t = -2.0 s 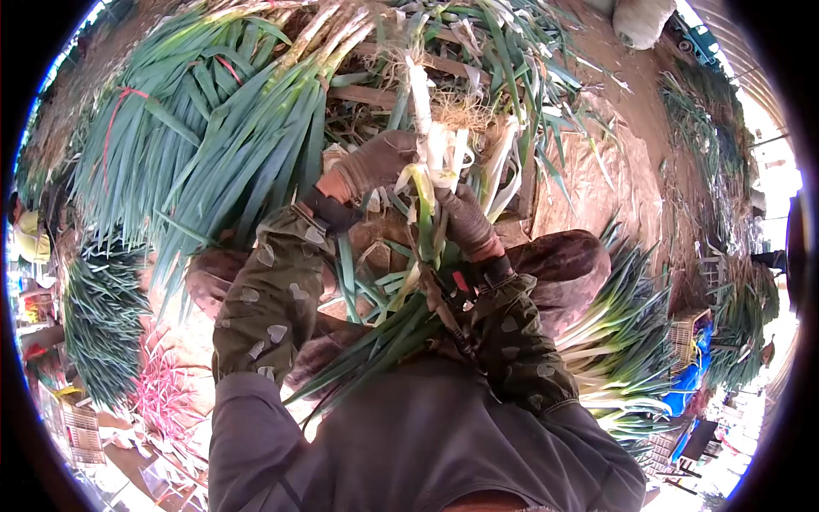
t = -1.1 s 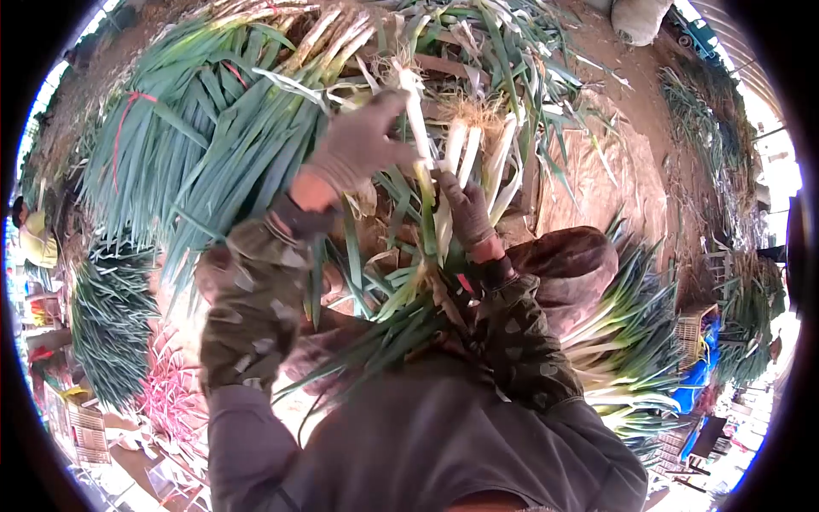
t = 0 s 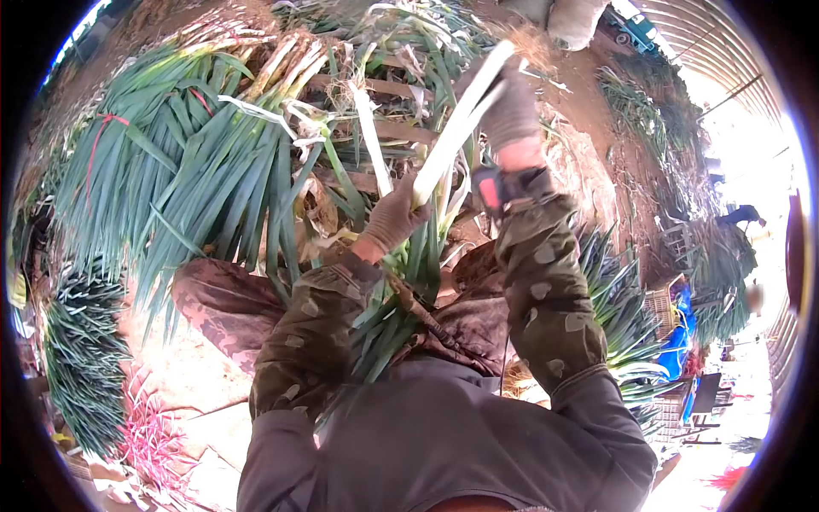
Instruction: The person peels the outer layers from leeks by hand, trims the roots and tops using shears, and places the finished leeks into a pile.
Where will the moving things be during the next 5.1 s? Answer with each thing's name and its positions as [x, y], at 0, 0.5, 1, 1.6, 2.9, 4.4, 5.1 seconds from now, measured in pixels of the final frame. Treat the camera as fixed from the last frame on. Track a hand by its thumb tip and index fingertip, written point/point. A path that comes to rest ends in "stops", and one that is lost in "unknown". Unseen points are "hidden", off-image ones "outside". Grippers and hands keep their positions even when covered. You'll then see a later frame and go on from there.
pair of white-stemmed leeks: [436, 166] [441, 197] [684, 121] [600, 369] hidden hidden hidden
thick white-stemmed leek: [384, 183] [384, 183] [384, 183] [390, 197] [412, 201] [433, 201] [413, 202]
left hand: [429, 205]/[417, 180] [431, 220]/[436, 183] [347, 149]/[340, 134] [404, 208]/[386, 207] [390, 183]/[394, 186] [251, 29]/outside [344, 83]/[344, 81]
right hand: [467, 68]/[472, 69] [494, 160]/[465, 112] [728, 225]/[732, 213] [586, 362]/[588, 381] [409, 183]/[408, 183] [417, 198]/[407, 194] [392, 194]/[389, 194]

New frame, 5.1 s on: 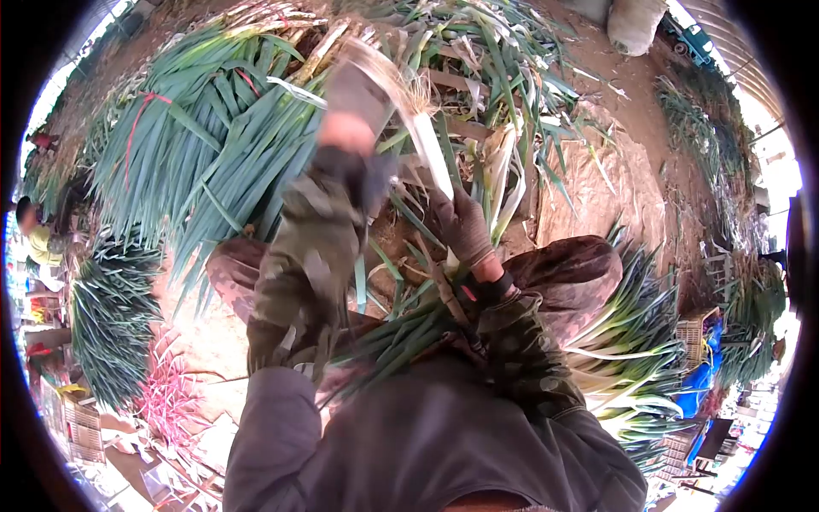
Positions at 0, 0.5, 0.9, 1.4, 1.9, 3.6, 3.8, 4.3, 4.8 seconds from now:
thick white-stemmed leek: [450, 218] [474, 190] [461, 168] [484, 164] [699, 202] [481, 216] [509, 223] [630, 422] hidden
left hand: [390, 78]/[392, 75] [375, 175]/[377, 153] [467, 204]/[463, 143] [495, 180]/[486, 172] [383, 123]/[385, 111] [412, 172]/[422, 162] [395, 147]/[399, 143] [402, 121]/[400, 107] [400, 195]/[396, 160]
right hand: [436, 197]/[433, 194] [547, 83]/[531, 88] [512, 34]/[500, 41] [543, 123]/[517, 62] [740, 272]/[746, 262] [559, 313]/[565, 301] [599, 305]/[606, 294] [577, 437]/[574, 447] [605, 244]/[606, 240]

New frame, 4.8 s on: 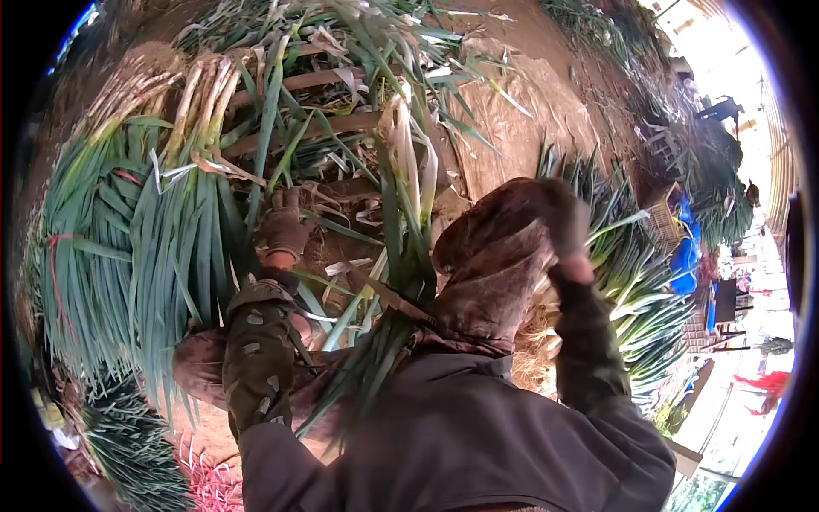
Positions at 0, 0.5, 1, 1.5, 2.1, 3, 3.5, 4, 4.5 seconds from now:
slender leek with loose skin: [413, 198] [405, 181] [341, 200] [342, 204] [398, 209] [418, 159] [691, 3] [613, 342] hidden
left hand: [312, 220]/[293, 188] [317, 208]/[292, 185] [315, 116]/[279, 126] [284, 139]/[270, 135] [178, 116]/[178, 118] [420, 208]/[417, 189] [308, 210]/[289, 199] [354, 192]/[304, 157] [362, 250]/[360, 244]
right hand: [540, 190]/[539, 185] [393, 159]/[405, 150] [342, 212]/[347, 195] [339, 214]/[344, 207] [388, 201]/[383, 200] outside [692, 86]/[689, 75] [588, 359]/[589, 346] [561, 215]/[564, 196]

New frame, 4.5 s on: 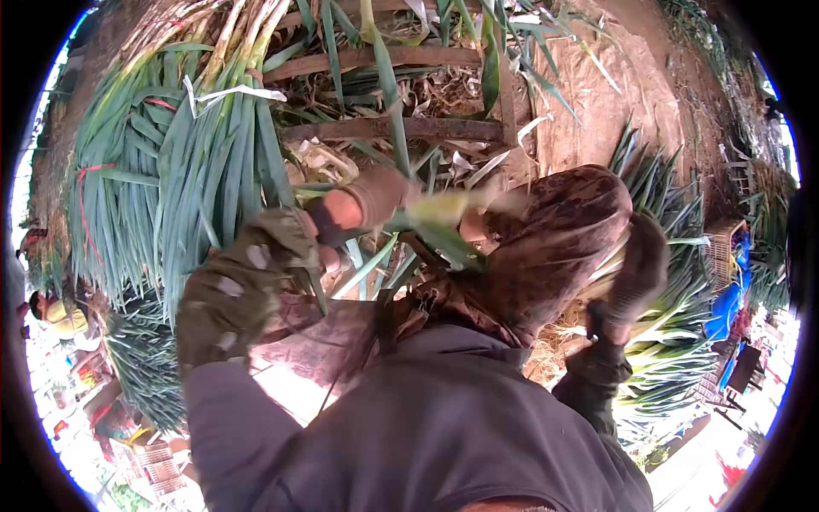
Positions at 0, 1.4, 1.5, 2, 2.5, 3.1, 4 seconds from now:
rusty shears: [433, 262] [437, 248] [455, 233] [454, 216] [450, 216] [506, 188] [336, 240]
left hand: [402, 200]/[401, 192] [394, 246]/[389, 241] [370, 216]/[364, 218] [351, 176]/[324, 163] [446, 251]/[435, 219] [383, 223]/[389, 218] [319, 245]/[329, 214]
right hand: [631, 233]/[641, 213] [472, 281]/[465, 256] [487, 275]/[478, 251] [484, 254]/[474, 241] [490, 256]/[481, 237] [536, 264]/[531, 247] [387, 305]/[375, 274]

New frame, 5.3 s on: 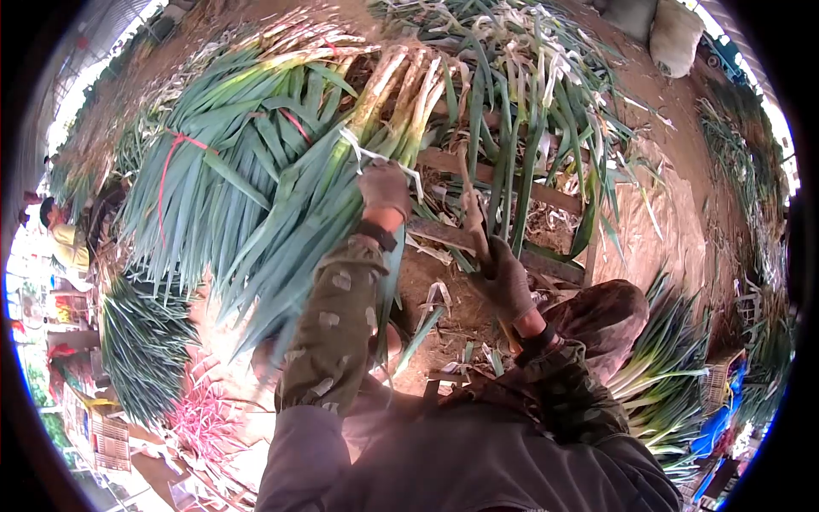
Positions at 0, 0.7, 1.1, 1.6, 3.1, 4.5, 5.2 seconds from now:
rusty shears: [475, 224] [480, 309] [481, 295] [478, 279] [476, 284] [488, 155] [497, 295]
small bunch of thin leeks: [404, 156] [453, 234] [453, 228] [452, 226] [476, 226] [464, 197] [474, 217]
white strip of leek skin: [381, 159] [419, 235] [422, 237] [420, 237] [436, 251] [464, 232] [480, 254]
left hand: [393, 181]/[386, 168] [444, 267]/[431, 253] [436, 264]/[431, 252] [435, 268]/[428, 253] [442, 271]/[439, 260] [453, 211]/[445, 203] [468, 220]/[473, 230]
right hand: [470, 271]/[484, 238] [487, 348]/[503, 306] [489, 330]/[501, 286] [486, 317]/[498, 270] [486, 324]/[496, 282] [490, 178]/[498, 157] [510, 328]/[519, 286]

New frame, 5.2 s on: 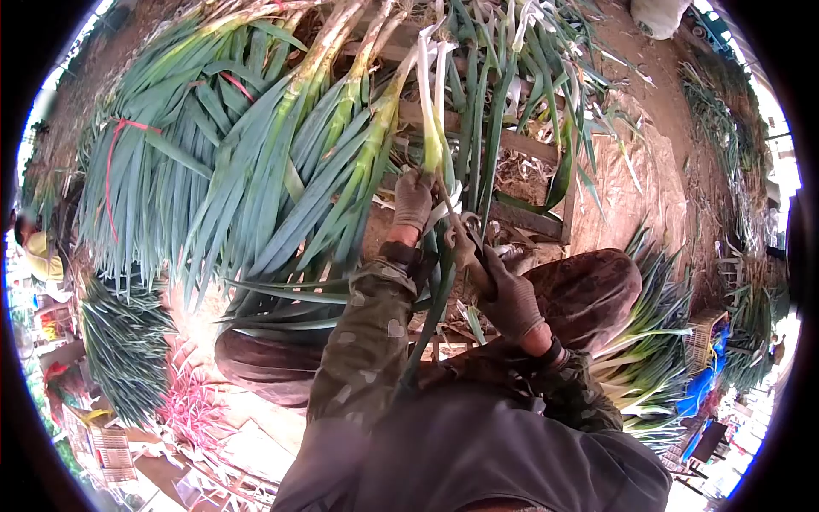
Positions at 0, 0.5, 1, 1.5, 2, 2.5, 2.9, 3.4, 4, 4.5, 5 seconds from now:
rusty shears: [466, 253] [459, 168] [477, 95] [398, 219] [403, 178] [430, 108] [456, 97] [480, 146] [500, 117] [528, 147] [469, 176]
small bunch of thin leeks: [435, 166] [433, 159] [488, 190] [498, 203] [498, 203] [498, 203] [498, 203] [498, 203] [498, 203] hidden hidden
thick leek with yellowish sheath: [377, 134] [377, 134] [377, 134] [379, 136] [379, 134] [386, 134] [400, 142] [435, 173] [451, 178] [499, 192] [486, 210]
white strip of leek skin: [443, 209] [444, 209] [493, 247] [482, 242] [482, 242] [482, 242] [482, 242] [482, 242] [482, 242] [482, 242] hidden
left hand: [430, 171]/[436, 181] [432, 175]/[421, 152] [491, 211]/[486, 193] [361, 160]/[363, 151] [367, 162]/[365, 155] [385, 168]/[368, 157] [409, 173]/[399, 168] [437, 194]/[418, 186] [454, 199]/[427, 191] [496, 214]/[475, 196] [416, 170]/[403, 158]
right hand: [483, 290]/[490, 242] [473, 199]/[478, 157] [468, 138]/[486, 108] [400, 254]/[415, 206] [404, 208]/[418, 169] [429, 131]/[442, 107] [451, 119]/[462, 96] [477, 178]/[490, 150] [494, 141]/[506, 125] [525, 178]/[534, 149] [478, 219]/[480, 170]

